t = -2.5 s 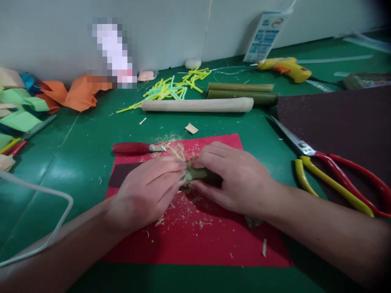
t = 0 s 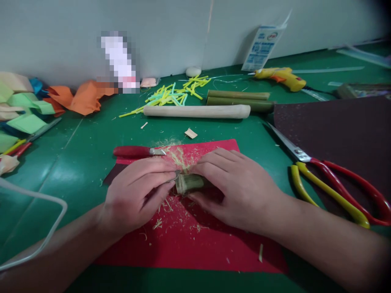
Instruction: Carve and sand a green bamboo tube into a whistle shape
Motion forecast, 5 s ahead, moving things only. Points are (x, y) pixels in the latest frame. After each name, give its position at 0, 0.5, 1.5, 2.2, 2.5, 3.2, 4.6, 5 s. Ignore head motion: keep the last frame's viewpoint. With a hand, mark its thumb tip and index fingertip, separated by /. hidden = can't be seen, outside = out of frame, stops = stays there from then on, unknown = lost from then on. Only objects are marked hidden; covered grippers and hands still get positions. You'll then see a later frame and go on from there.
dark brown sandpaper strip: (116, 173) (115, 173) (122, 171) (120, 177) (132, 177) (127, 176) (134, 172) (133, 175)
left hand: (171, 180)/(177, 177) (171, 183)/(176, 178) (178, 192)/(183, 185) (174, 191)/(185, 185) (186, 189)/(192, 184) (175, 193)/(186, 186) (181, 192)/(188, 186) (186, 193)/(189, 187)
right hand: (193, 189)/(192, 176) (200, 188)/(200, 172) (205, 189)/(208, 181) (202, 190)/(208, 184) (202, 191)/(207, 183) (199, 192)/(208, 183) stops

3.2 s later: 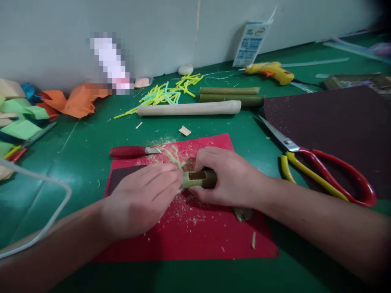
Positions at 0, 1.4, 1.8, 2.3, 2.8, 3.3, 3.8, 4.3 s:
dark brown sandpaper strip: (124, 175) (131, 170) (130, 173) (129, 173) (128, 174) (114, 183) (125, 183) (122, 181)
left hand: (171, 189)/(183, 182) (178, 187)/(184, 182) (181, 188)/(185, 183) (175, 188)/(182, 184) (180, 188)/(183, 185) (176, 193)/(182, 189) (180, 195)/(185, 190) (175, 195)/(184, 189)

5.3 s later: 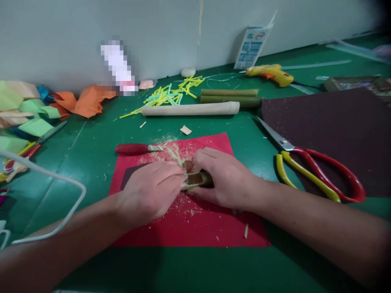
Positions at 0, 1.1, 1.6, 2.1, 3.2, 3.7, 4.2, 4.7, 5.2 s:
carved green bamboo tube: (193, 180) (189, 180) (186, 186) (187, 186) (188, 182) (193, 180) (190, 181) (187, 179) (189, 175)
dark brown sandpaper strip: (130, 173) (118, 180) (110, 188) (114, 189) (119, 184) (130, 187) (121, 186) (114, 181) (115, 185)
left hand: (178, 188)/(181, 185) (169, 186)/(175, 180) (167, 192)/(173, 188) (161, 201)/(171, 195) (170, 193)/(176, 188) (175, 196)/(184, 187) (168, 196)/(179, 186) (156, 192)/(167, 184) (165, 190)/(176, 180)
right hand: (189, 188)/(197, 178) (190, 186)/(196, 178) (190, 189)/(192, 184) (190, 189)/(194, 183) (190, 187)/(191, 182) (189, 188)/(191, 181) (191, 186)/(191, 181) (195, 184)/(191, 178) (194, 180)/(188, 173)

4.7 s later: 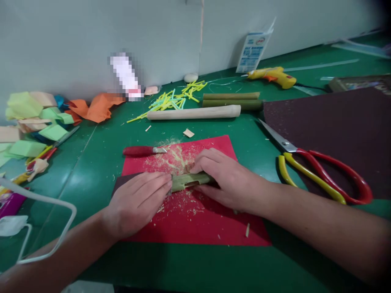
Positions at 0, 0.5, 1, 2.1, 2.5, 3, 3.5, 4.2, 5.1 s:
carved green bamboo tube: (190, 180) (192, 177) (193, 175) (195, 173) (196, 173) (194, 174) (193, 175) (192, 175) (198, 171)
dark brown sandpaper strip: (123, 181) (124, 184) (125, 181) (134, 174) (138, 173) (133, 174) hidden hidden (132, 180)
left hand: (161, 191)/(172, 185) (169, 190)/(180, 181) (176, 186)/(182, 181) (182, 182)/(190, 178) (181, 183)/(186, 180) (179, 185)/(184, 180) (170, 186)/(176, 181) (162, 187)/(169, 180) (184, 177)/(189, 172)
right hand: (198, 185)/(194, 179) (197, 181)/(191, 175) (196, 181)/(194, 176) (195, 180)/(196, 172) (195, 179)/(197, 172) (194, 179)/(196, 174) (193, 179)/(195, 173) (200, 178)/(201, 171) (208, 176)/(208, 172)

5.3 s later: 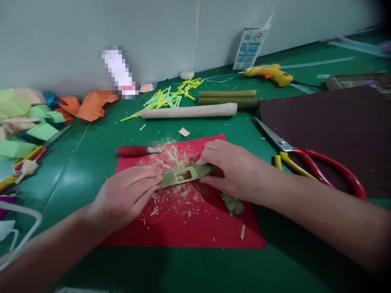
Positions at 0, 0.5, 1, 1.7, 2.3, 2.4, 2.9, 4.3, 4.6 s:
carved green bamboo tube: (189, 173) (188, 173) (187, 173) (187, 172) (188, 167) (188, 167) (190, 166) (193, 161) (194, 162)
dark brown sandpaper strip: hidden hidden hidden hidden (157, 164) (149, 164) (152, 144) stops
red-handled carving knife: (138, 151) (138, 151) (138, 151) (138, 151) (138, 151) (138, 151) (134, 142) (148, 159) (147, 159)
left hand: (159, 183)/(166, 177) (160, 182)/(165, 176) (163, 179)/(168, 175) (172, 167)/(176, 167) (164, 175)/(164, 164) (147, 157)/(150, 154) (136, 147)/(137, 139) (150, 159)/(150, 151) (149, 159)/(152, 155)
right hand: (201, 176)/(203, 171) (201, 176)/(202, 172) (201, 176)/(201, 172) (202, 173)/(200, 169) (200, 172)/(195, 163) (199, 176)/(194, 165) (199, 173)/(195, 164) (206, 166)/(210, 167) (205, 167)/(208, 166)

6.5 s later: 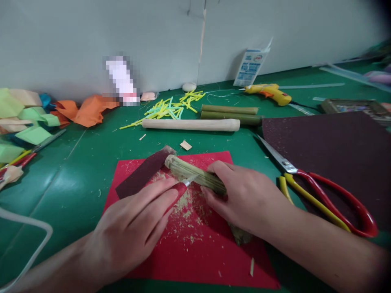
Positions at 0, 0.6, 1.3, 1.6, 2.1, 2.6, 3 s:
red-handled carving knife: (177, 192) (168, 183) (171, 188) (179, 193) (173, 189) (172, 192) (155, 169)
left hand: (163, 208)/(178, 190) (158, 196)/(167, 189) (163, 203)/(171, 194) (167, 210)/(179, 199) (164, 211)/(176, 191) (168, 210)/(184, 196) (158, 186)/(165, 172)
right hand: (207, 186)/(213, 182) (203, 190)/(213, 187) (202, 190)/(213, 188) (204, 193)/(213, 187) (202, 191)/(211, 187) (201, 180)/(210, 186) (199, 182)/(210, 188)

